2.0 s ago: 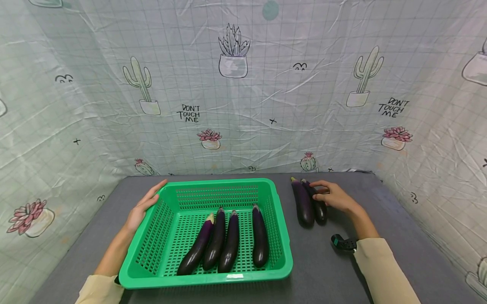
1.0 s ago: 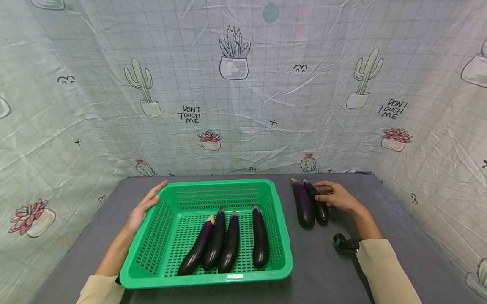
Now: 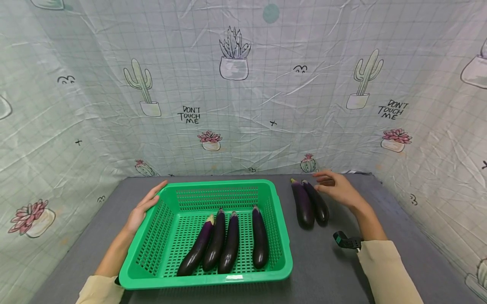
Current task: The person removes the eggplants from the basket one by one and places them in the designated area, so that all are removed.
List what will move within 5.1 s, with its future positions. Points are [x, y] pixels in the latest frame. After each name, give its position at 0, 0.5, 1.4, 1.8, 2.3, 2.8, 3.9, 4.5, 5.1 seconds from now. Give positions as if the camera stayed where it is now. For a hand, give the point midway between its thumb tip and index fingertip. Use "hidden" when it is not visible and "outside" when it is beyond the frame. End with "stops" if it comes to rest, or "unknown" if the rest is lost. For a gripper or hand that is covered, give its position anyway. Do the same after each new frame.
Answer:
purple eggplant with pale green stem: [197, 248] [197, 248] [197, 248] [197, 248] [197, 248] [197, 248] [183, 246] [193, 246] [193, 245]
right hand: [313, 181] [304, 177] [256, 174] [228, 180] [201, 201] [191, 219] [181, 237] stops

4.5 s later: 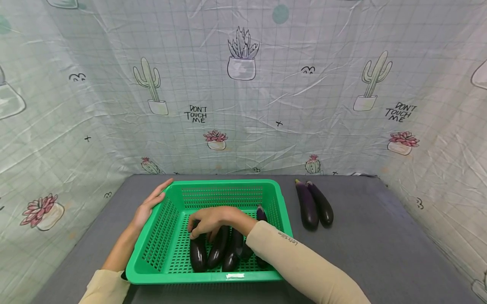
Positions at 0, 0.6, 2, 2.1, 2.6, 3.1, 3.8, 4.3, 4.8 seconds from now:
purple eggplant with pale green stem: [197, 244] [197, 243] [197, 235] [196, 234] [196, 230] [195, 227] [194, 221] [200, 217] [215, 210]
right hand: [187, 236] [184, 235] [184, 225] [184, 224] [183, 220] [183, 216] [182, 211] [188, 207] [203, 200]

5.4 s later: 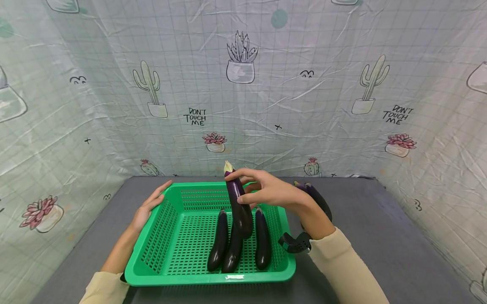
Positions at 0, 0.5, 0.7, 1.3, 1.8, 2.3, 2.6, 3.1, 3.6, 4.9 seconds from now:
purple eggplant with pale green stem: [239, 202] [259, 197] [268, 198] [295, 198] [311, 197] [321, 196] [326, 196] [336, 196] [340, 199] [336, 204]
right hand: [229, 191] [250, 189] [260, 187] [291, 186] [307, 185] [317, 184] [323, 183] [329, 184] [333, 188] [328, 193]

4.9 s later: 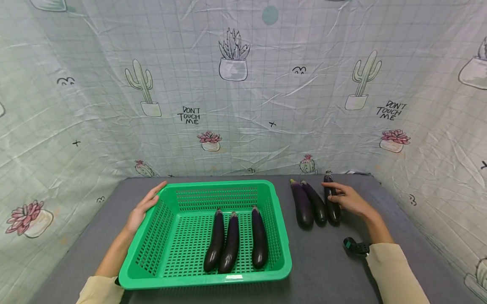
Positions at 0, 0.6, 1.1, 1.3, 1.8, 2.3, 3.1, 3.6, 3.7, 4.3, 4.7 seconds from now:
right hand: [324, 190] [322, 193] [322, 194] [322, 194] [323, 194] [322, 183] [297, 175] [253, 176] [245, 178] [211, 202] [205, 217]

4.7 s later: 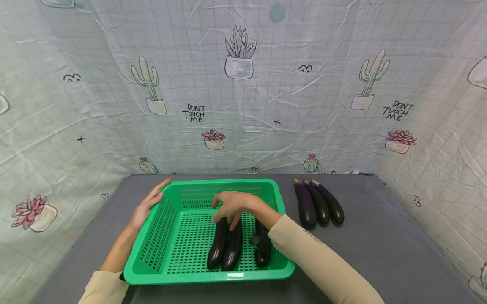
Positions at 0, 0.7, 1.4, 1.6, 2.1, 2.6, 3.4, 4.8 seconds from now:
dark purple eggplant: [219, 240] [219, 239] [217, 237] [216, 235] [215, 227] [220, 216] [243, 206] [308, 190]
right hand: [209, 215] [207, 227] [206, 225] [204, 223] [202, 217] [207, 206] [231, 191] [302, 176]

